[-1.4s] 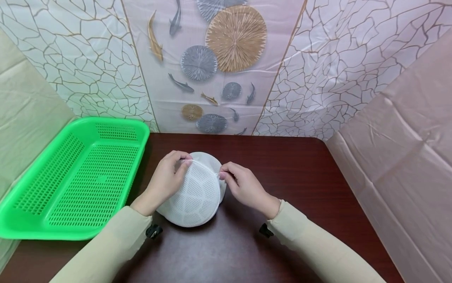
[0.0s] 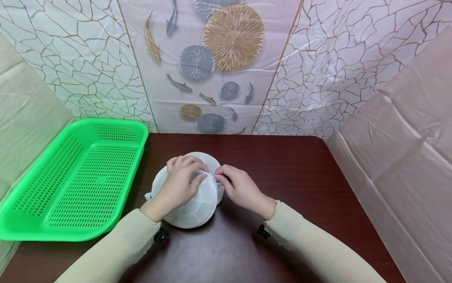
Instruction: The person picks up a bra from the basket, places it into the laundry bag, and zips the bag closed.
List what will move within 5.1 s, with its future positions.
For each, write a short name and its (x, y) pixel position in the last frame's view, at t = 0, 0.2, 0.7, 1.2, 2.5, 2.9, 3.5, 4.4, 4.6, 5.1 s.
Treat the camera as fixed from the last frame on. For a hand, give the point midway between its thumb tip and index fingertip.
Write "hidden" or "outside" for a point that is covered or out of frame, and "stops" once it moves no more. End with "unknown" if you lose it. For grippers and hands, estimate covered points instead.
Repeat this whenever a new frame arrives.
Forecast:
left hand: (211, 173) (211, 173) (210, 173) (204, 168) (211, 167) (206, 166) (198, 161) (203, 162) (213, 169) (211, 173)
right hand: (220, 178) (220, 178) (220, 179) (221, 181) (225, 170) (223, 172) (223, 175) (225, 176) (224, 176) (221, 180)

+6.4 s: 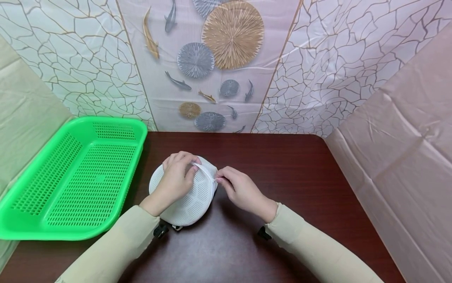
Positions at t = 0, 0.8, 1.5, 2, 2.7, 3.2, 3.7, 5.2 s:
left hand: (203, 167) (206, 165) (212, 170) (210, 169) (201, 164) (198, 162) (210, 168) (207, 169)

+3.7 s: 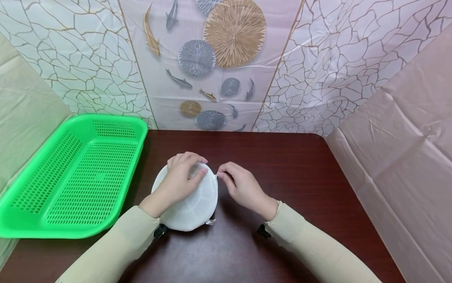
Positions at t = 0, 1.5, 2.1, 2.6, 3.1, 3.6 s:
white round mesh laundry bag: (185, 195) (184, 196) (185, 195) (186, 194) (186, 192) (196, 187)
left hand: (211, 167) (208, 168) (200, 162) (195, 158) (191, 156) (193, 152)
right hand: (223, 174) (224, 177) (225, 177) (226, 178) (227, 182) (234, 171)

